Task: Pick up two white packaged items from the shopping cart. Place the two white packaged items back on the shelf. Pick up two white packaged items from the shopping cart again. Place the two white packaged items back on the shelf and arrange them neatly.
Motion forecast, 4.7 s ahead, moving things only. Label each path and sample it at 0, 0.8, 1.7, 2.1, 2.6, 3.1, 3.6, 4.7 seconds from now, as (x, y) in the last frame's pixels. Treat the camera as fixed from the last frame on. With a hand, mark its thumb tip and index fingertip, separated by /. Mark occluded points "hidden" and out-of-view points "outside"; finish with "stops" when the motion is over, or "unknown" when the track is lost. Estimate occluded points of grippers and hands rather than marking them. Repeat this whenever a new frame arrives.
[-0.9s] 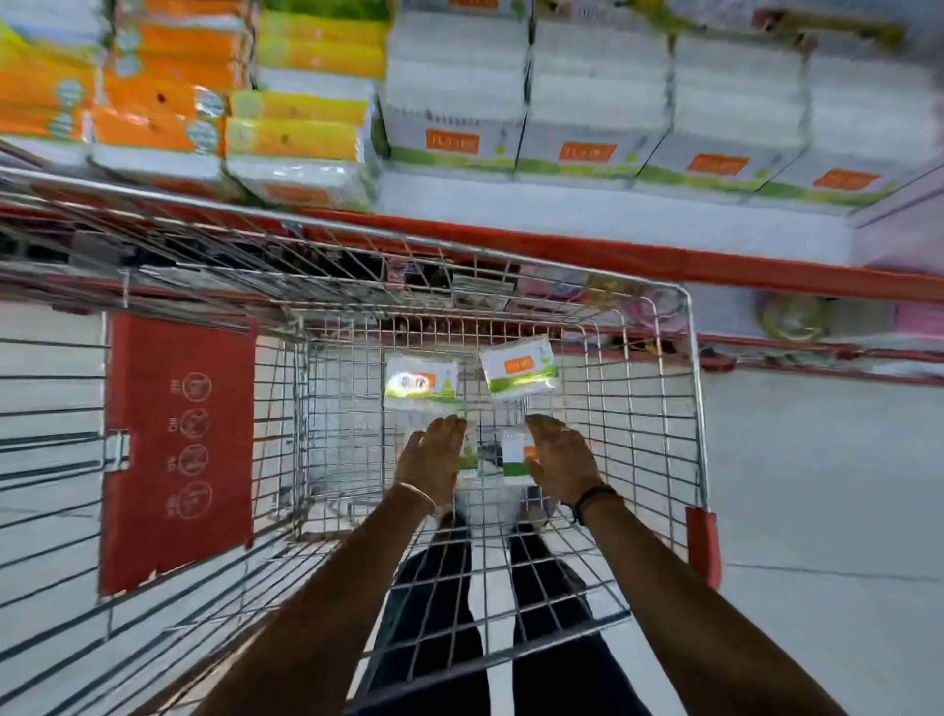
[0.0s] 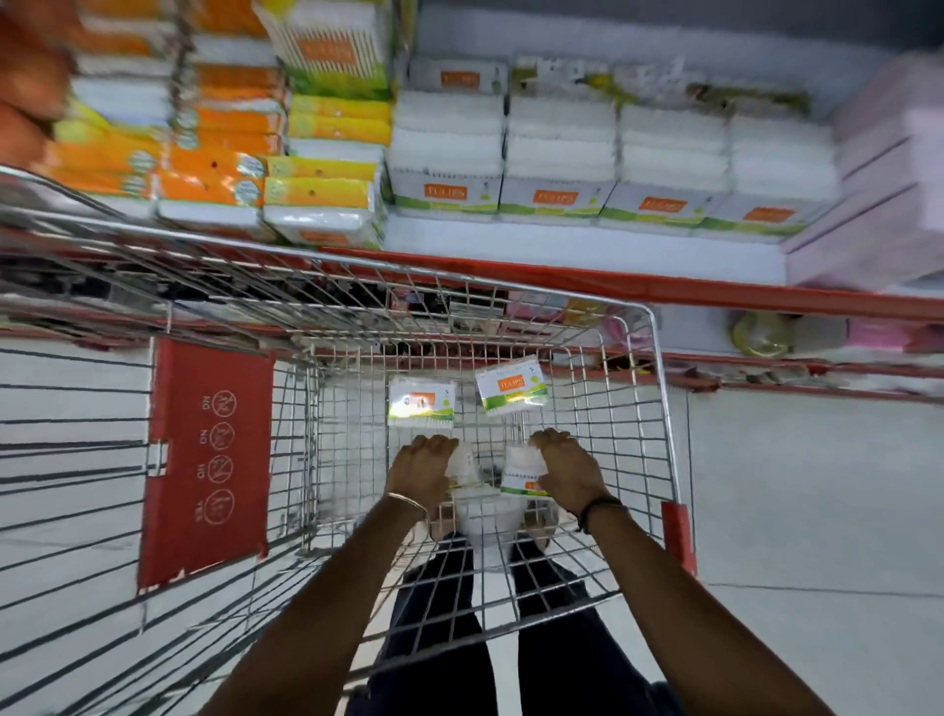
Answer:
white Tulips pack with orange label: (454, 466) (453, 225) (445, 207) stops
white Tulips pack with orange label: (528, 469) (578, 227) (553, 213) (559, 219) stops
white Tulips pack with orange label: (420, 402) (420, 402) (420, 402) (420, 402) (432, 395) (434, 414) (478, 388) (758, 215)
white Tulips pack with orange label: (512, 385) (512, 385) (512, 385) (512, 385) (496, 382) (502, 404) (541, 396) (819, 213)
left hand: (443, 475)/(455, 435) (425, 282)/(458, 201) (449, 242)/(467, 201) (427, 345)/(435, 326) (426, 416)/(425, 359) (419, 418)/(418, 395) (462, 403)/(466, 359) (702, 250)/(752, 173)
right hand: (544, 478)/(533, 440) (608, 249)/(592, 169) (552, 239)/(549, 179) (516, 361)/(510, 334) (509, 395)/(499, 347) (521, 408)/(512, 376) (564, 410)/(552, 363) (840, 241)/(839, 171)

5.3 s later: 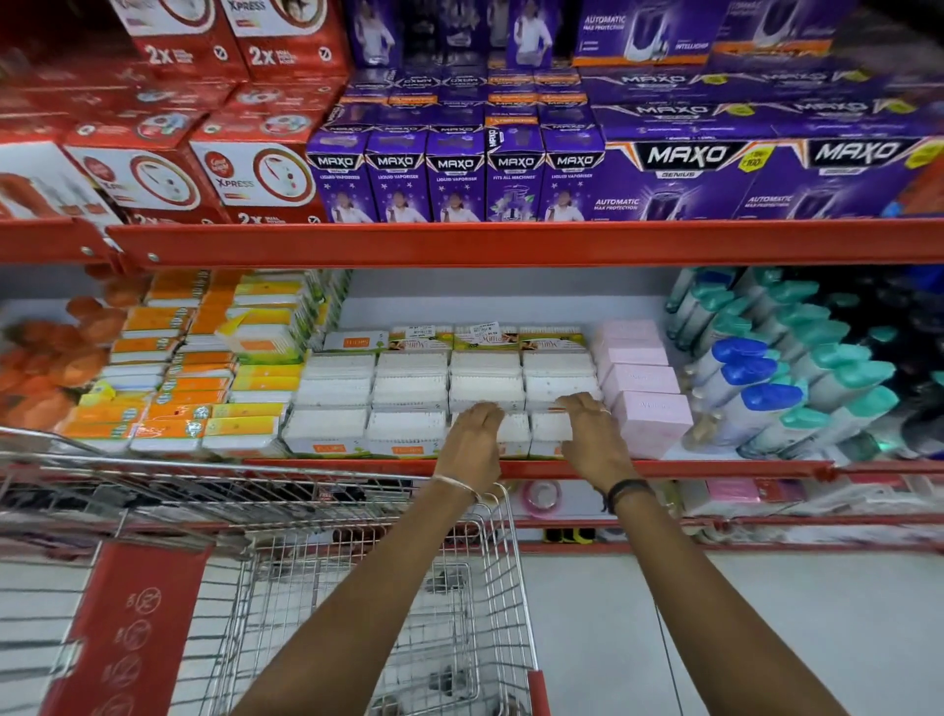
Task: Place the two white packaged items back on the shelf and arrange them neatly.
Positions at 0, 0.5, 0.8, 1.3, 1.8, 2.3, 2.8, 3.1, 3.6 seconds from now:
left hand: (481, 446)/(500, 406) (487, 419)/(473, 445) (491, 413)/(475, 437) (434, 420)/(441, 443) (323, 419)/(312, 445) (327, 416)/(322, 439) (314, 401)/(295, 401) (354, 392)/(349, 359) (353, 389)/(352, 356)
right hand: (572, 442)/(559, 398) (565, 423)/(563, 436) (561, 415)/(560, 423) (513, 431)/(510, 448) (391, 432)/(401, 440) (391, 420)/(402, 427) (406, 394)/(422, 406) (372, 390)/(399, 357) (376, 393)/(401, 358)

